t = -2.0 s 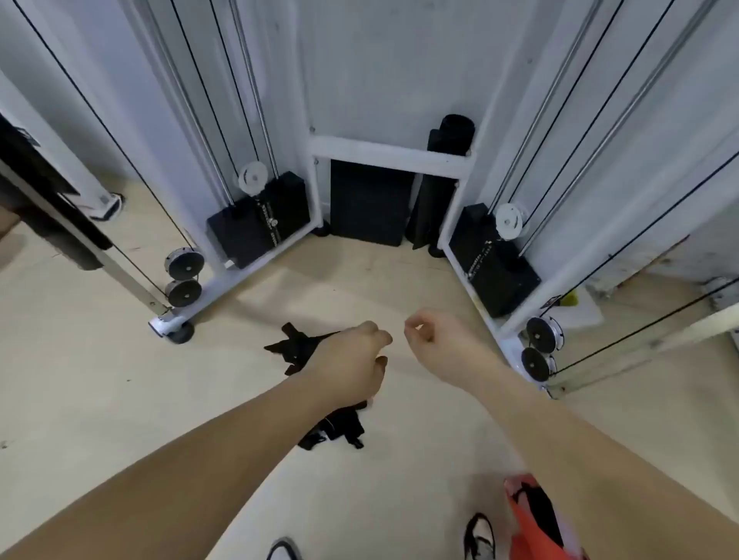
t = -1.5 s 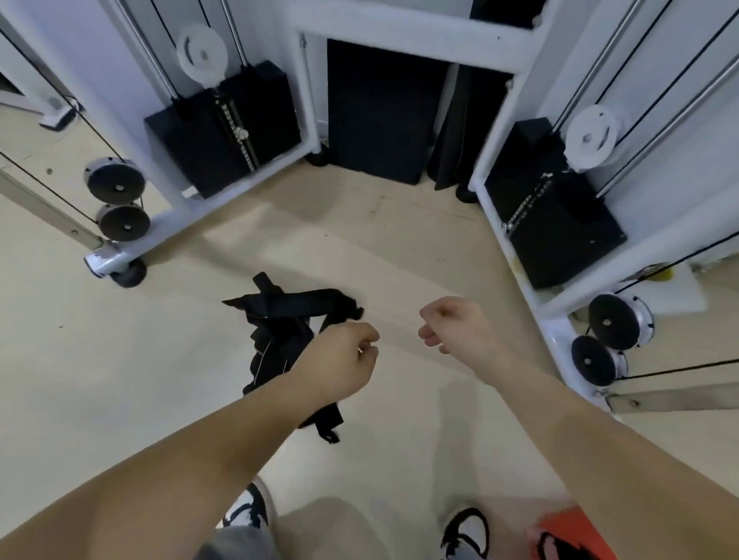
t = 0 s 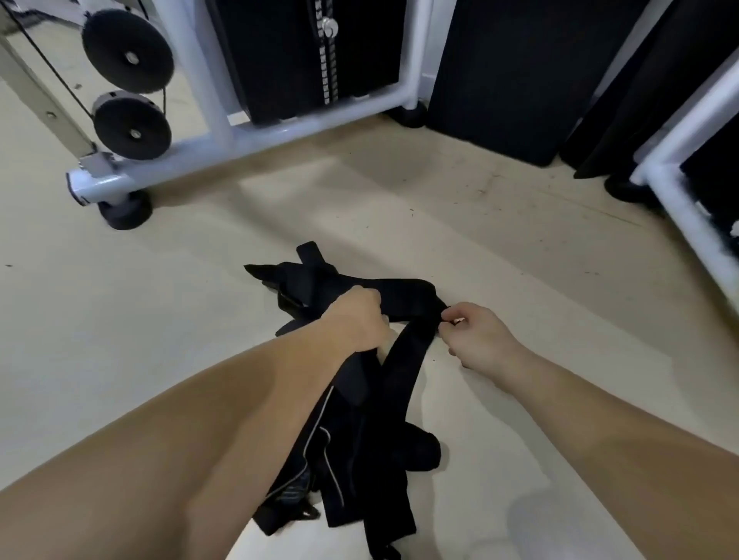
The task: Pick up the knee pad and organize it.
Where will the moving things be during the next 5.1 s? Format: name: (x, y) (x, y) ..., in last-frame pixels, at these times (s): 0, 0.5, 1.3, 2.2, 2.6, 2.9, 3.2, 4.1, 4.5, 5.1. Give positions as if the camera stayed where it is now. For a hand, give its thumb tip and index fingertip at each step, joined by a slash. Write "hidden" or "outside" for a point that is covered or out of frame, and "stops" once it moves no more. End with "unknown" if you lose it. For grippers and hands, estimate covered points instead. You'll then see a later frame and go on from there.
black wrap with yellow XUEYING logo: (296, 283) (296, 283) (402, 291) (370, 308) (398, 323) (389, 334) (345, 337) (394, 338) (515, 401) hidden
black wrap with yellow XUEYING logo: hidden (283, 325) (283, 325) (283, 325) (283, 325) (283, 325) (283, 325) (344, 294) (446, 357) hidden
left hand: (381, 312)/(372, 318) (353, 324)/(349, 284) (389, 304)/(397, 292) (359, 283)/(365, 279) (374, 277)/(370, 267) (303, 303)/(311, 303) (292, 348)/(281, 365) (331, 273)/(320, 273) (445, 365)/(478, 296) unknown
right hand: (443, 325)/(438, 318) (401, 324)/(402, 294) (408, 307)/(403, 278) (361, 312)/(359, 285) (390, 312)/(387, 315) (381, 310)/(378, 314) (332, 318)/(332, 326) (396, 302)/(395, 311) (532, 342)/(508, 323) unknown

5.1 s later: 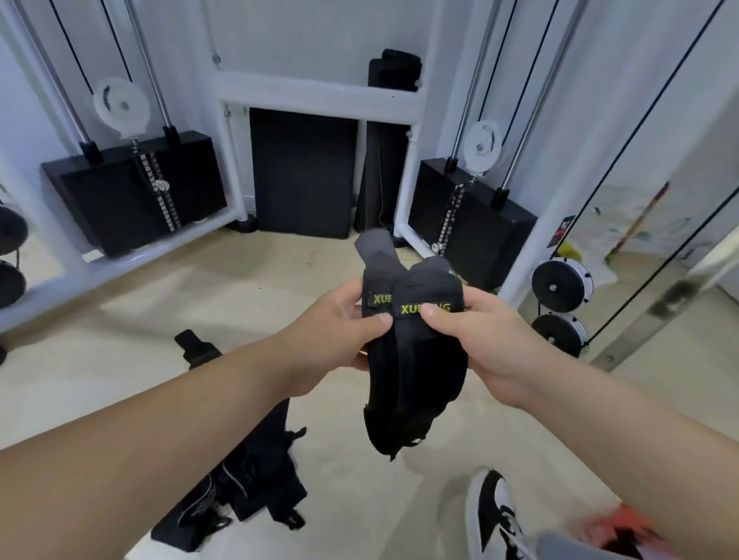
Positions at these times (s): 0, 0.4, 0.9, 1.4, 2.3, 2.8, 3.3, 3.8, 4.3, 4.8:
black wrap with yellow XUEYING logo: (430, 352) (420, 350) (382, 333) (362, 337) (373, 364) (364, 350) (405, 379) (414, 376) (414, 352) (424, 371)
left hand: (388, 318)/(405, 290) (388, 311)/(403, 302) (371, 297)/(382, 308) (353, 299)/(366, 291) (362, 316)/(372, 327) (351, 293)/(361, 303) (387, 357)/(389, 369) (391, 356)/(400, 361) (401, 382)/(386, 377) (427, 437)/(421, 428)
right hand: (425, 312)/(411, 296) (435, 293)/(407, 286) (387, 286)/(379, 295) (366, 291)/(357, 278) (370, 306)/(366, 301) (377, 314)/(358, 320) (428, 293)/(418, 305) (412, 397)/(402, 403) (427, 397)/(429, 404) (457, 439)/(465, 437)

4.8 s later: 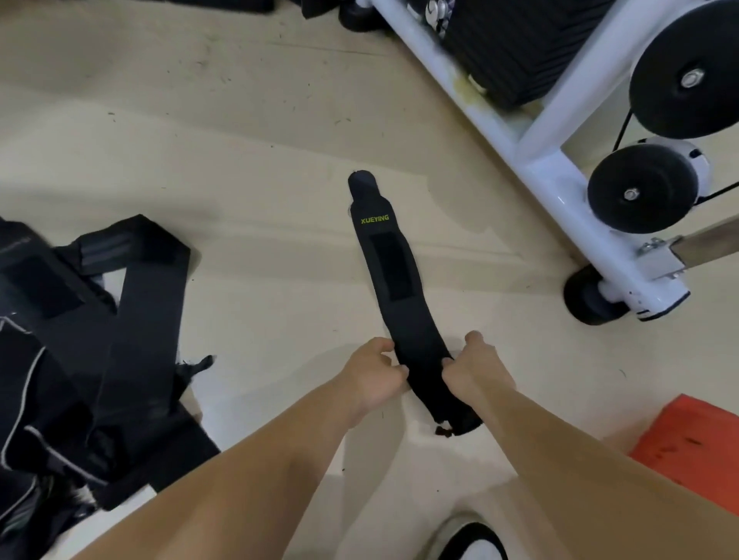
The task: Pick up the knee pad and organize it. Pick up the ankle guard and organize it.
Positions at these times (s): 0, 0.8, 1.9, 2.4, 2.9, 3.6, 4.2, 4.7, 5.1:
black wrap with yellow XUEYING logo: (402, 300) (98, 260) stops
black wrap with gray BOKEERS logo: (52, 294) (52, 294) (52, 294) (67, 302) (58, 290) (106, 305) (74, 266) (169, 268) (181, 270)
black wrap with gray piping: hidden hidden (74, 441) (74, 441) hidden hidden hidden (107, 353) (98, 380)
left hand: (404, 366)/(396, 346) (371, 367)/(376, 352) outside (11, 382)/outside (56, 323)/(58, 310) (29, 335)/(57, 331) (53, 309)/(38, 268) (71, 362)/(46, 336) (57, 362)/(63, 371)
right hand: (450, 357)/(462, 351) (400, 367)/(401, 327) (52, 339)/(57, 339) (48, 339)/(121, 305) (119, 320)/(141, 327) (139, 305)/(112, 309) outside/(14, 290) (108, 249)/(124, 255) (127, 243)/(131, 263)

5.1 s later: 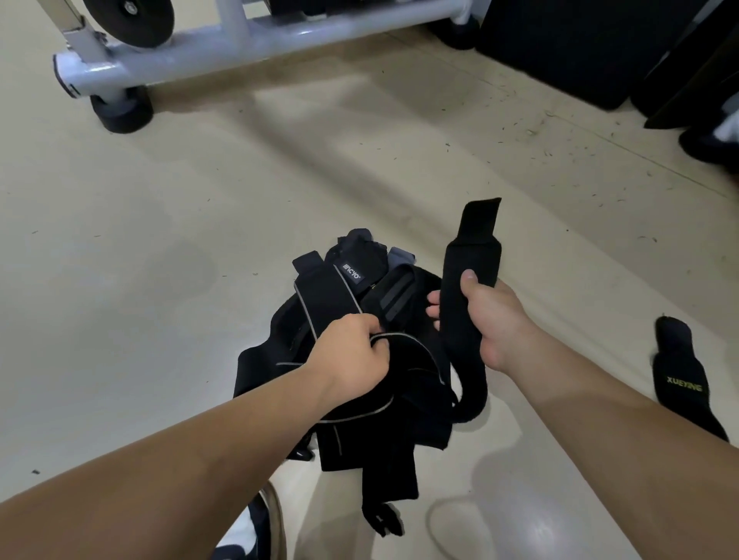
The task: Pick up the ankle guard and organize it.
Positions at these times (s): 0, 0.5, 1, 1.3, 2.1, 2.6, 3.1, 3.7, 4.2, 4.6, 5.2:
black wrap with gray BOKEERS logo: (464, 306) (468, 313) (459, 326) (475, 335) (518, 311) (573, 303) (713, 281) hidden hidden hidden outside
black wrap with white MANUEKLEAR label: (400, 294) (400, 294) (400, 294) (448, 311) (461, 300) (584, 360) hidden hidden hidden hidden hidden
black wrap with gray piping: (393, 369) (388, 312) (344, 426) (339, 451) stops
left hand: (379, 339)/(380, 348) (340, 310)/(350, 314) (389, 338)/(392, 326) (426, 361)/(432, 339) (377, 344)/(381, 348) (493, 270)/(481, 313) (625, 153)/(655, 129) unknown
right hand: (465, 272)/(447, 285) (461, 287)/(449, 293) (457, 296)/(454, 304) (476, 303)/(454, 316) (501, 286)/(491, 282) (553, 261)/(526, 267) outside/(648, 182) unknown

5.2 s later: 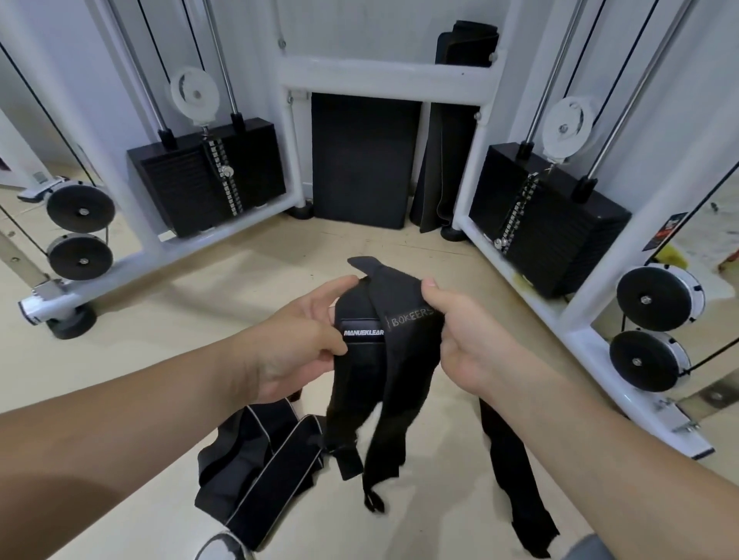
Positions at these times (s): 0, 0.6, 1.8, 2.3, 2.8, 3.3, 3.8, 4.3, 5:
black wrap with white MANUEKLEAR label: (356, 369) (368, 358) (374, 368) (380, 368) (387, 370) (397, 357) (410, 351) (442, 417) (437, 400)
left hand: (334, 352)/(370, 284) (365, 310)/(366, 243) (375, 294)/(368, 292) (372, 287)/(364, 288) (384, 293)/(369, 290) (401, 335)/(408, 325) (389, 285)/(394, 285) (428, 374)/(436, 357) (427, 365)/(406, 356)
right hand: (419, 282)/(401, 296) (413, 305)/(401, 292) (411, 297)/(403, 298) (408, 281)/(389, 305) (408, 290)/(395, 291) (427, 270)/(408, 277) (401, 346)/(393, 335) (433, 403)/(431, 418) (434, 399)/(436, 421)

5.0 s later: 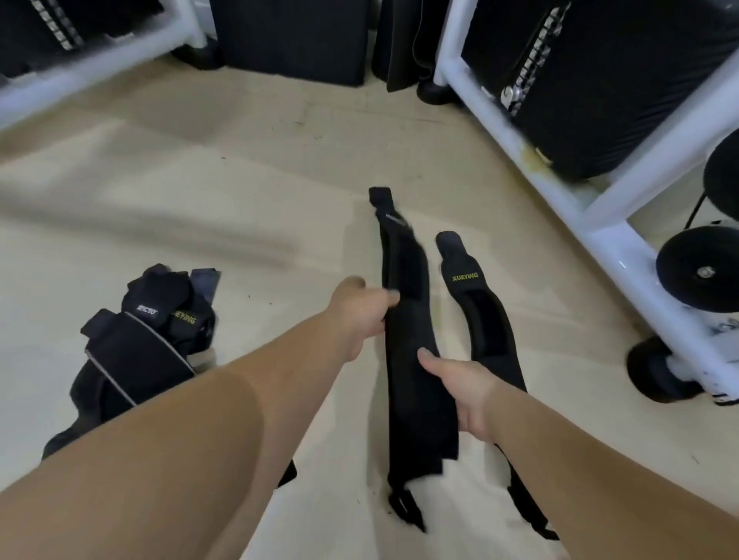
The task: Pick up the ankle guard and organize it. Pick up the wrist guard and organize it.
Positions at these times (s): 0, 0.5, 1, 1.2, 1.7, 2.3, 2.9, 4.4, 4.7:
black wrap with white MANUEKLEAR label: (413, 346) (404, 367) (404, 351) stops
black wrap with gray piping: outside outside outside outside (23, 516) (108, 455) outside hidden hidden
black wrap with gray piping: (139, 356) (139, 356) (139, 356) (139, 356) (139, 356) (136, 360) (135, 354) (217, 439) (275, 476)
left hand: (399, 297)/(366, 281) (395, 430)/(391, 394) (316, 450)/(314, 419) (226, 456)/(227, 444) (135, 449)/(129, 430) (161, 413)/(120, 413) (163, 361)/(191, 341) unknown
right hand: (410, 347)/(412, 374) (428, 426)/(431, 428) (372, 434)/(381, 433) (269, 459)/(276, 472) (221, 437)/(228, 441) (241, 399)/(238, 401) (224, 369)/(220, 370) (515, 107)/(459, 187) (464, 206)/(444, 182)

